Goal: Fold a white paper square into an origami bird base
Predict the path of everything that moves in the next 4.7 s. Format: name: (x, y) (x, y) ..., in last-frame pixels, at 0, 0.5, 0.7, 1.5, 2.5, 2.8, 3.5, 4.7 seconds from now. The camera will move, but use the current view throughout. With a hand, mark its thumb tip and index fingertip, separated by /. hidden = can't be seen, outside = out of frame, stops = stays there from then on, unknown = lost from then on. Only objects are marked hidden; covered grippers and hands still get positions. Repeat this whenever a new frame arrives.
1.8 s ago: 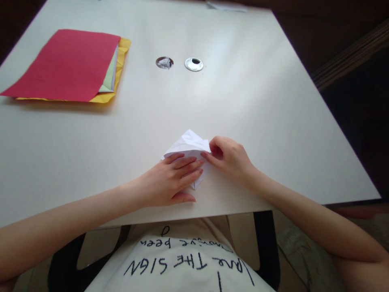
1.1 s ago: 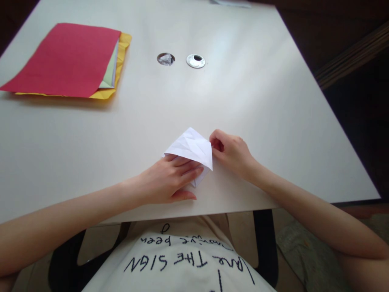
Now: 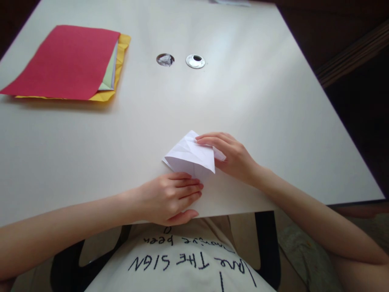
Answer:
white folded origami paper: (193, 158) (194, 157) (195, 159) (190, 167) (191, 192) stops
left hand: (197, 211)/(204, 197) (193, 194)/(203, 190) (191, 161)/(195, 132) (197, 127)/(186, 123) (216, 148)/(215, 146) (217, 149)/(216, 150) stops
right hand: (207, 153)/(199, 145) (206, 152)/(196, 144) (204, 154)/(196, 143) (198, 157)/(195, 156) (196, 174)/(197, 179) (196, 174)/(195, 179) (196, 172)/(197, 180) (197, 170)/(193, 174)

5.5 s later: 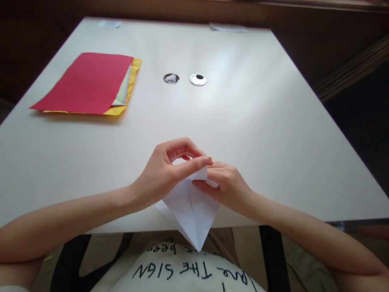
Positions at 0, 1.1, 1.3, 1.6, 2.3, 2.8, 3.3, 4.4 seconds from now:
white folded origami paper: (192, 202) (199, 216) (198, 216) (196, 211) (194, 220) (193, 222) stops
left hand: (212, 160)/(206, 164) (204, 140)/(196, 148) (204, 141)/(198, 148) (211, 156)/(204, 157) (213, 171)/(209, 171) (215, 164)/(209, 169) (215, 163)/(212, 166) (215, 163)/(215, 164)
right hand: (197, 180)/(197, 186) (198, 195)/(201, 196) (199, 193)/(205, 197) (201, 188)/(206, 193) (209, 178)/(217, 194) (209, 182)/(226, 197) (210, 184)/(229, 199) (210, 185)/(222, 201)

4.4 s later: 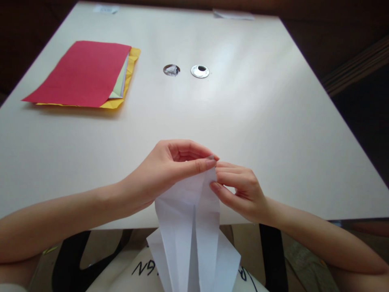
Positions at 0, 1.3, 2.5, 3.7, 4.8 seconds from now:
white folded origami paper: (192, 223) (203, 216) (201, 216) (196, 235) (194, 239)
left hand: (219, 161)/(218, 162) (212, 156)/(202, 166) (216, 162)/(208, 169) (214, 202)/(203, 202) (215, 211)/(200, 208)
right hand: (212, 184)/(224, 201) (203, 197)/(213, 199) (204, 193)/(211, 195) (221, 175)/(233, 188) (225, 173)/(233, 189)

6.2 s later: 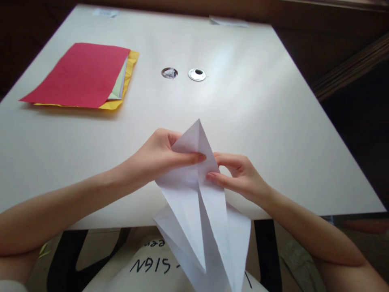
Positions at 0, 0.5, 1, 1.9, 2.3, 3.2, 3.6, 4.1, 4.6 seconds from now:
white folded origami paper: (201, 203) (203, 203) (203, 205) (193, 207) (190, 205) (198, 202) (196, 202) (196, 203) (191, 186)
left hand: (207, 159)/(199, 160) (206, 169)/(200, 168) (206, 169)/(201, 171) (205, 164)/(198, 169) (206, 160)/(198, 164) (206, 166)/(203, 167) (202, 172)/(201, 173) (201, 172)/(199, 172) (201, 157)/(201, 162)
right hand: (207, 176)/(206, 178) (203, 184)/(205, 187) (206, 175)/(212, 180) (210, 178)/(220, 183) (210, 178)/(220, 184) (204, 178)/(200, 178) (205, 178)/(200, 179) (204, 178)/(202, 180) (209, 164)/(210, 170)

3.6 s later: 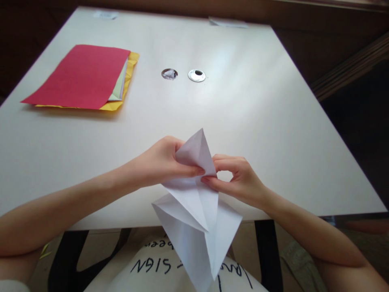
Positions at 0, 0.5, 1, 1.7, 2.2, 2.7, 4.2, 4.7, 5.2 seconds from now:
white folded origami paper: (197, 203) (196, 204) (191, 187) (194, 169) (193, 167) (192, 161) (184, 165) (183, 163) (179, 166)
left hand: (203, 173)/(201, 174) (202, 173)/(200, 173) (201, 158)/(202, 163) (181, 162)/(173, 152) (184, 190)/(198, 180) (192, 191)/(202, 175) (171, 156)/(171, 159) (170, 150)/(168, 152) (167, 150)/(166, 152)
right hand: (205, 179)/(201, 180) (205, 179)/(202, 181) (209, 165)/(211, 170) (208, 159)/(205, 159) (211, 158)/(201, 159) (204, 157)/(199, 160) (192, 151)/(188, 155) (191, 150)/(193, 156) (194, 154)/(191, 157)

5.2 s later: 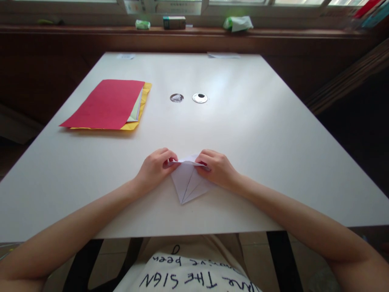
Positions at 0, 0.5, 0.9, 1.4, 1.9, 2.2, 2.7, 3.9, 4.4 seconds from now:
white folded origami paper: (188, 176) (187, 178) (187, 175) (188, 177) (186, 182) (186, 182) (187, 174) (193, 167) (192, 166)
left hand: (177, 162)/(176, 163) (175, 165)/(179, 166) (170, 161)/(170, 164) (174, 163)/(173, 166) (178, 168)/(182, 169) (178, 168)/(182, 170) (180, 164)/(179, 152) (181, 165)/(177, 149) (180, 170)/(179, 152)
right hand: (201, 165)/(199, 168) (196, 168)/(197, 172) (198, 167)/(198, 170) (197, 167)/(197, 170) (195, 174)/(196, 177) (194, 173)/(196, 177) (199, 164)/(200, 168) (204, 159)/(201, 160) (205, 164)/(203, 160)

